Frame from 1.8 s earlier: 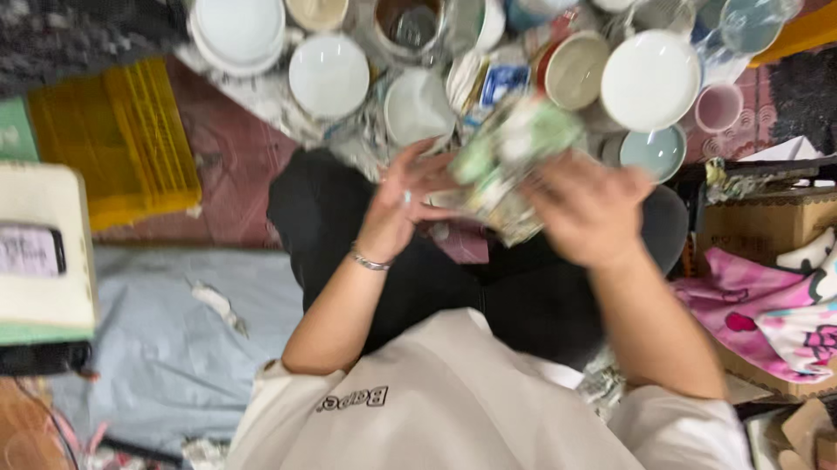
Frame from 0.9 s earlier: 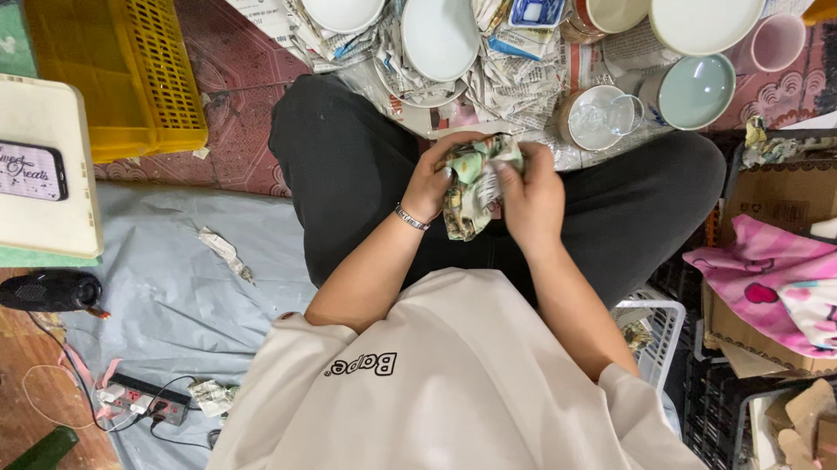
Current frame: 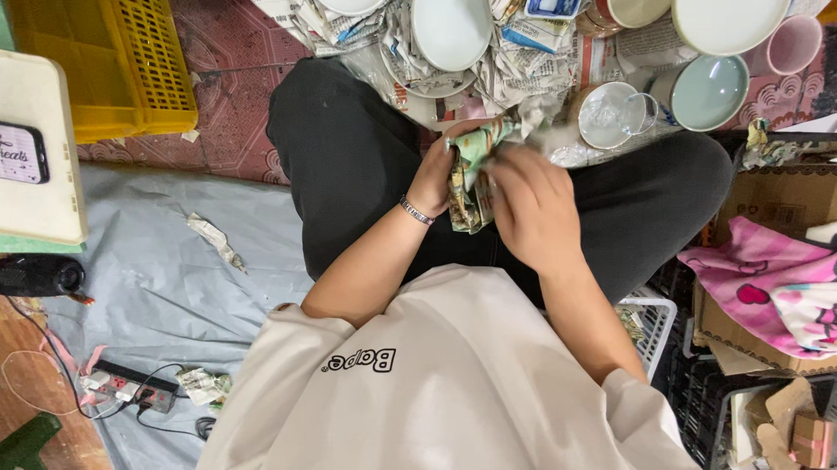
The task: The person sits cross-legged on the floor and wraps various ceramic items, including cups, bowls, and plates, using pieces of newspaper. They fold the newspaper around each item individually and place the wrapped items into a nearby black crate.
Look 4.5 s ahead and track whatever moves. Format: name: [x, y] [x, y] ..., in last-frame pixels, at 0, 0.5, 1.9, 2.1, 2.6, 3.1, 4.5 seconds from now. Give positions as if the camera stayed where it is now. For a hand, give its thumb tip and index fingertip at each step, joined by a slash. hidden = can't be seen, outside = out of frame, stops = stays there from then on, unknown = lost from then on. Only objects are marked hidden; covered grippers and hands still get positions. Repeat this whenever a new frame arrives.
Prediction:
green-printed newspaper sheet: [479, 172] [493, 172] [491, 156] [492, 160] [490, 156] [471, 172] [487, 197]
light blue flowered bowl: hidden hidden hidden hidden hidden [507, 152] outside
left hand: [446, 144]/[484, 120] [453, 148]/[491, 122] [437, 124]/[474, 119] [442, 124]/[473, 119] [428, 115]/[465, 108] [444, 128]/[473, 128] [470, 166]/[483, 158]
right hand: [496, 192]/[499, 171] [492, 188]/[513, 152] [525, 197]/[537, 170] [511, 210]/[532, 185] [481, 276]/[486, 265] [499, 181]/[530, 133] outside

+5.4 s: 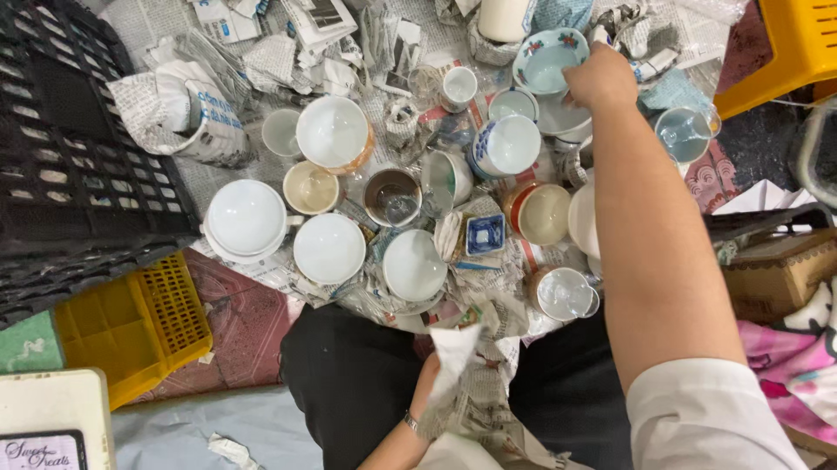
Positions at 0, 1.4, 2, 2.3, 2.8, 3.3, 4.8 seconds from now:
green-printed newspaper sheet: [477, 385] [359, 467] outside outside [373, 462] [410, 464] [375, 435]
left hand: [461, 348]/[475, 341] [339, 436]/[325, 405] outside outside outside outside outside
right hand: [570, 70]/[587, 59] outside [435, 469]/[385, 454] outside/[384, 447] [438, 383]/[411, 393] [431, 389]/[446, 406] [446, 399]/[442, 385]

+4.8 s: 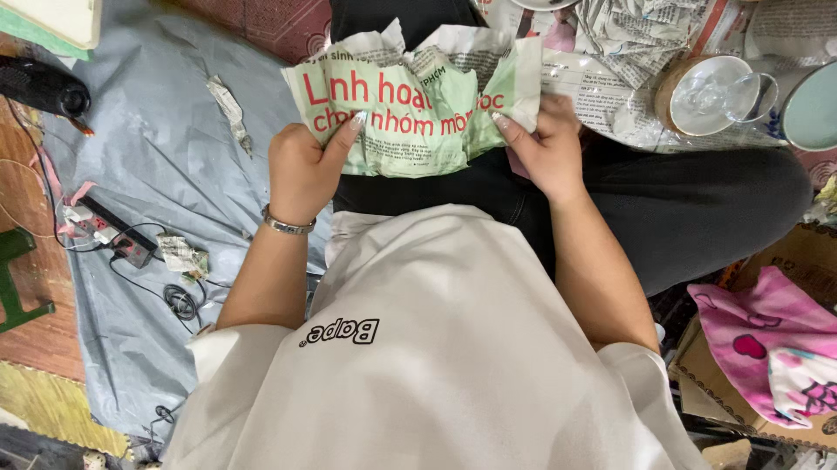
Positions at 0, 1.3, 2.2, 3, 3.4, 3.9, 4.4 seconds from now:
green-printed newspaper sheet: [412, 107] [408, 97] [409, 100] [407, 73] [406, 70] [410, 73] [403, 71]
left hand: [359, 125]/[346, 140] [354, 116]/[348, 113] [354, 118]/[340, 111] [460, 165]/[442, 93] [448, 138]/[441, 77] [451, 142]/[443, 77] [442, 154]/[445, 82]
right hand: [498, 131]/[502, 118] [474, 168]/[506, 129] [473, 148]/[485, 141] [501, 117]/[502, 113] [496, 124]/[494, 132] [502, 95]/[492, 104] [484, 107]/[495, 93]

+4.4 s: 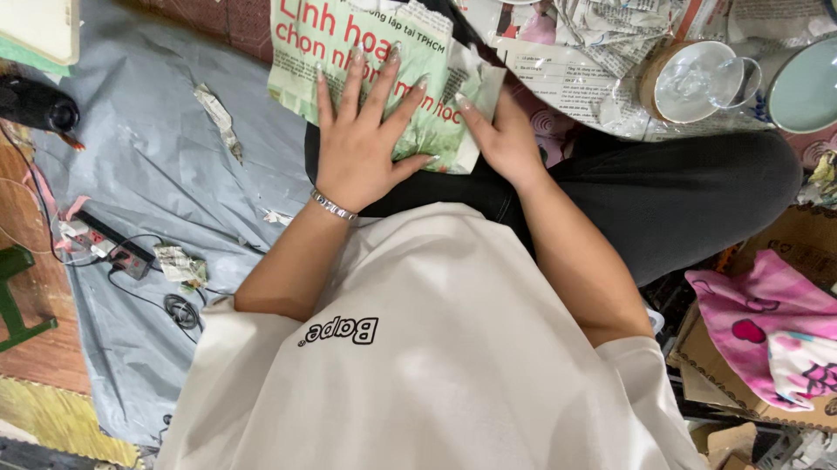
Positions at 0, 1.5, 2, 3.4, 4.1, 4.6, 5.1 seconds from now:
green-printed newspaper sheet: [382, 78] [394, 105] [400, 101] [403, 124] [408, 111] [398, 128] [396, 151]
left hand: [426, 159]/[423, 88] [389, 208]/[392, 191] [367, 153]/[369, 148] [417, 143]/[387, 84] [424, 157]/[388, 82] [417, 167]/[369, 97] [396, 189]/[363, 125]
right hand: [466, 110]/[477, 94] [461, 154]/[438, 106] [449, 152]/[443, 138] [446, 117]/[450, 79] [422, 163]/[414, 119] [415, 140]/[409, 91] [419, 149]/[419, 91]

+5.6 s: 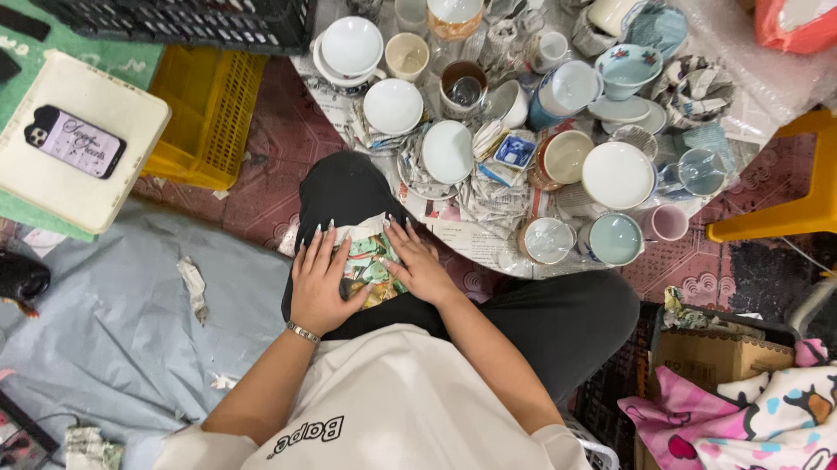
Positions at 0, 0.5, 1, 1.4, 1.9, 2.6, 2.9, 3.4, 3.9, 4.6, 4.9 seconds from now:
green-printed newspaper sheet: [364, 264] [364, 262] [366, 262] [367, 261] [364, 229] [362, 243] [358, 248] [351, 249] [356, 251] [375, 247] [375, 254]
left hand: [367, 285]/[348, 238] [369, 286]/[349, 238] [371, 285]/[349, 237] [371, 285]/[349, 238] [372, 257]/[334, 220] [366, 276]/[320, 237] [351, 289]/[355, 270] [338, 261]/[326, 273] [330, 237]/[320, 245] [381, 262]/[373, 223] [361, 271]/[350, 230]
right hand: [385, 265]/[386, 228] [386, 267]/[387, 229] [387, 265]/[388, 228] [387, 265]/[388, 227] [398, 261]/[407, 268] [403, 272]/[381, 252] [401, 275]/[380, 259] [388, 273]/[388, 261] [387, 248]/[392, 261] [393, 249]/[398, 249] [405, 248]/[408, 247]

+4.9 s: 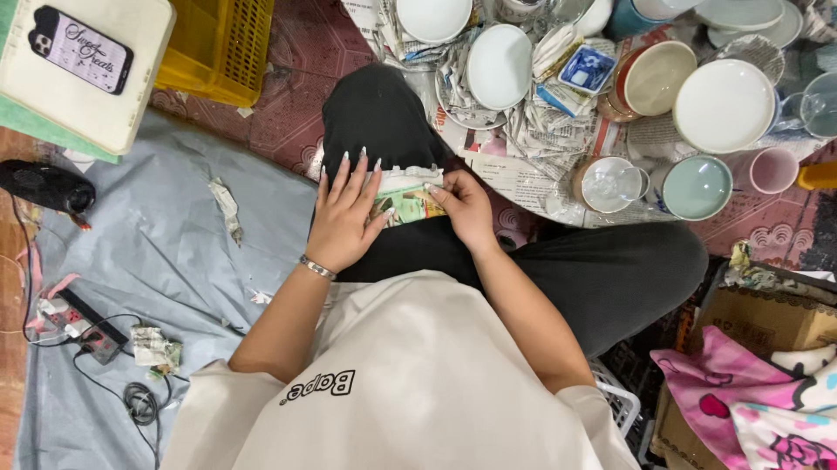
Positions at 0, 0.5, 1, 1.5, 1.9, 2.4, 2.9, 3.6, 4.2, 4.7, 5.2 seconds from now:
green-printed newspaper sheet: [403, 196] [423, 178] [407, 177] [435, 188] [437, 137] [454, 61] [474, 69] [478, 42] hidden hidden hidden
white ceramic lid with blue pattern: [500, 67] [500, 67] [500, 67] [500, 67] [500, 67] [502, 64] [530, 86] [503, 63] [505, 52] [498, 47] [491, 49]
left hand: [387, 215]/[377, 170] [405, 202]/[384, 161] [401, 199]/[385, 161] [417, 198]/[387, 143] [434, 147]/[439, 130] [449, 64]/[446, 40] [477, 78]/[466, 43] [470, 65]/[467, 41] [485, 58]/[477, 37] [475, 52]/[469, 25] [469, 52]/[472, 32]
right hand: [436, 191]/[440, 189] [434, 191]/[431, 182] [429, 202]/[406, 178] [451, 199]/[455, 171] [481, 160]/[498, 127] [484, 119]/[501, 81] [522, 122]/[522, 115] [485, 114]/[492, 72] [474, 114]/[487, 75] [535, 60]/[545, 26] outside

